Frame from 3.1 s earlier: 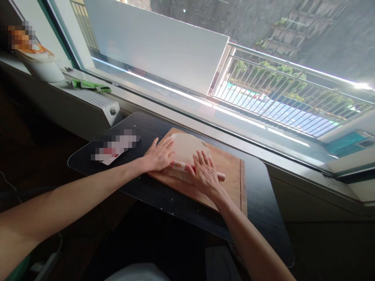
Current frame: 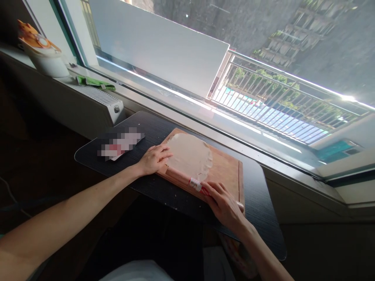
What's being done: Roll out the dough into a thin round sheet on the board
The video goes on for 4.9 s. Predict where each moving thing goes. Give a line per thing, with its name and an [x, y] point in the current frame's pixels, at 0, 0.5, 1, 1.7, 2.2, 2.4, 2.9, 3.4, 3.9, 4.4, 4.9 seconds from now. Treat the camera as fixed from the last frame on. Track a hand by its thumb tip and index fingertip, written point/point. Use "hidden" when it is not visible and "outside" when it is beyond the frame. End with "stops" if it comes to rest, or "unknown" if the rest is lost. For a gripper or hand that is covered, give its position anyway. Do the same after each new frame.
wooden rolling pin with red label: [200, 187] [204, 180] [224, 169] [229, 166] stops
left hand: [167, 157]/[173, 155] [165, 156]/[173, 155] [181, 159]/[184, 156] [206, 146]/[206, 147] [207, 150]/[209, 147] [207, 154]/[211, 151] [210, 160]/[211, 156] [209, 165]/[212, 162] [209, 170]/[213, 166] [207, 178]/[211, 169] [205, 181]/[210, 173]
right hand: [208, 193]/[199, 182] [211, 187]/[204, 176] [225, 169]/[222, 165] [228, 167]/[226, 161] stops

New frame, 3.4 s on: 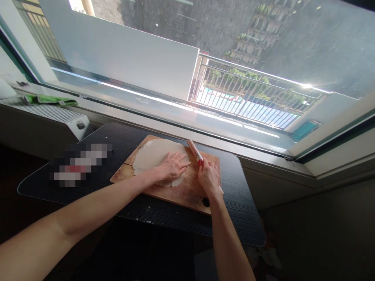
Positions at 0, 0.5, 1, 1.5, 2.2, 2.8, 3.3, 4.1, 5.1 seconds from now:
wooden rolling pin with red label: [203, 165] [203, 166] [203, 165] [203, 167] [203, 167] [202, 169] [202, 169] [202, 169] [169, 167]
left hand: [184, 167]/[189, 163] [184, 172]/[189, 167] [182, 181]/[187, 171] [179, 185]/[185, 176] [176, 180]/[176, 181] [169, 181]/[169, 182] [169, 182]/[175, 177] [171, 189]/[177, 181] [147, 178]/[151, 175]
right hand: [202, 165]/[202, 162] [202, 165]/[201, 162] [202, 166]/[202, 162] [202, 166]/[202, 162] [200, 167]/[201, 160] [181, 179]/[181, 183] [185, 177]/[182, 177] [186, 184]/[180, 179] [167, 160]/[167, 162]

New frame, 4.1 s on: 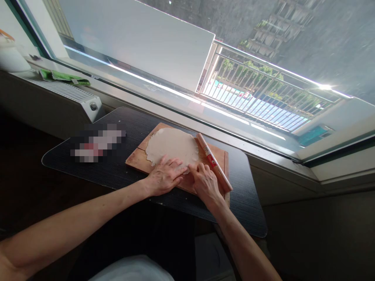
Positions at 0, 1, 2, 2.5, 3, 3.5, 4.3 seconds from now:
wooden rolling pin with red label: [213, 162] [181, 156] [215, 180] [216, 190] [210, 195] [215, 187] [215, 193]
left hand: [182, 178]/[188, 170] [160, 165]/[163, 163] stops
right hand: [196, 175]/[190, 170] [179, 149]/[178, 151] [211, 178]/[207, 170] [193, 152]/[195, 149] [185, 155]/[188, 148] [189, 154]/[192, 149] [193, 152]/[195, 148]

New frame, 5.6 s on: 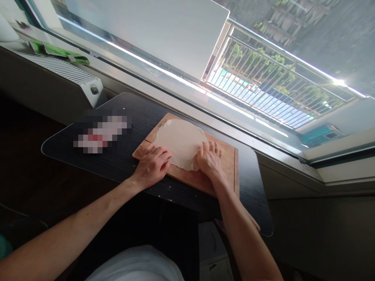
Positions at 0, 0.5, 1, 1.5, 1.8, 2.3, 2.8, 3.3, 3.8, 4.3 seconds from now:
wooden rolling pin with red label: [225, 191] [222, 194] [223, 192] [226, 187] [226, 185] [222, 192] [224, 189] [229, 182] [230, 181] [234, 184]
left hand: [169, 161]/[172, 158] [169, 160]/[172, 158] [169, 161]/[173, 158] [169, 160]/[172, 158] [169, 160]/[172, 158] [169, 161]/[172, 158] [169, 161]/[172, 158] [179, 163]/[183, 159] [196, 169]/[199, 166] [166, 122]/[163, 123]
right hand: [199, 149]/[201, 144] [199, 151]/[201, 146] [196, 151]/[197, 145] [201, 151]/[200, 149] [200, 150]/[204, 144] [199, 152]/[200, 145] [197, 153]/[200, 146] [212, 145]/[215, 140] [210, 159]/[216, 151] [210, 164]/[211, 162]

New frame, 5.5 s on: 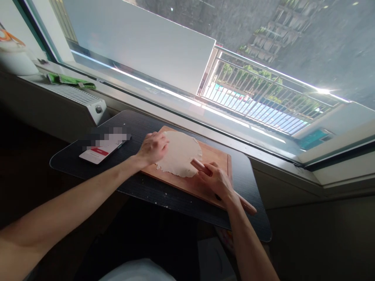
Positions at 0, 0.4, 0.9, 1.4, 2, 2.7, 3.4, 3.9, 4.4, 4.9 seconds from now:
wooden rolling pin with red label: [222, 186] [218, 190] [214, 197] [220, 185] [222, 169] [220, 171] [220, 170] [225, 173] [224, 173] [222, 175]
left hand: [166, 145]/[169, 144] [172, 166]/[174, 165] [171, 166]/[174, 164] [171, 166]/[174, 165] [172, 166]/[174, 165] [172, 166]/[174, 165] [194, 171]/[193, 174] [198, 164]/[196, 168] [196, 168]/[194, 171] [189, 178]/[188, 178]
right hand: [200, 172]/[200, 173] [192, 161]/[194, 154] [187, 168]/[189, 159] [196, 156]/[199, 149] [208, 146]/[205, 155] [204, 151]/[203, 151] [201, 148]/[203, 152] [202, 153]/[206, 160] [202, 157]/[204, 161] [197, 151]/[196, 151]

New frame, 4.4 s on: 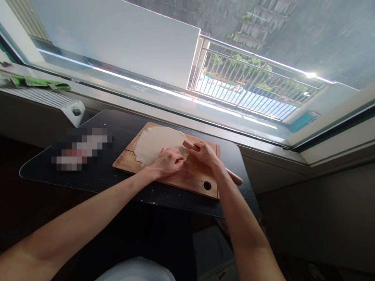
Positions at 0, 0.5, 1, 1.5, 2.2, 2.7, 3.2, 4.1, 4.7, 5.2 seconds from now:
wooden rolling pin with red label: [212, 162] [210, 164] [209, 165] [208, 170] [209, 170] [208, 173] [210, 171] [202, 182] [211, 165] [210, 168]
left hand: [183, 160]/[182, 164] [177, 170]/[176, 171] [178, 166]/[177, 170] [173, 171]/[174, 170] [176, 167]/[180, 162] [163, 175]/[169, 171] [159, 163]/[161, 165] [158, 163]/[161, 164] [157, 163]/[161, 164] [158, 160]/[162, 161]
right hand: [188, 148]/[192, 152] [184, 143]/[184, 143] [189, 143]/[186, 141] [185, 143]/[186, 136] [182, 148]/[184, 141] [184, 149]/[185, 145] [184, 150]/[192, 143] [174, 158]/[177, 149] [192, 142]/[195, 141] [200, 154]/[202, 160]

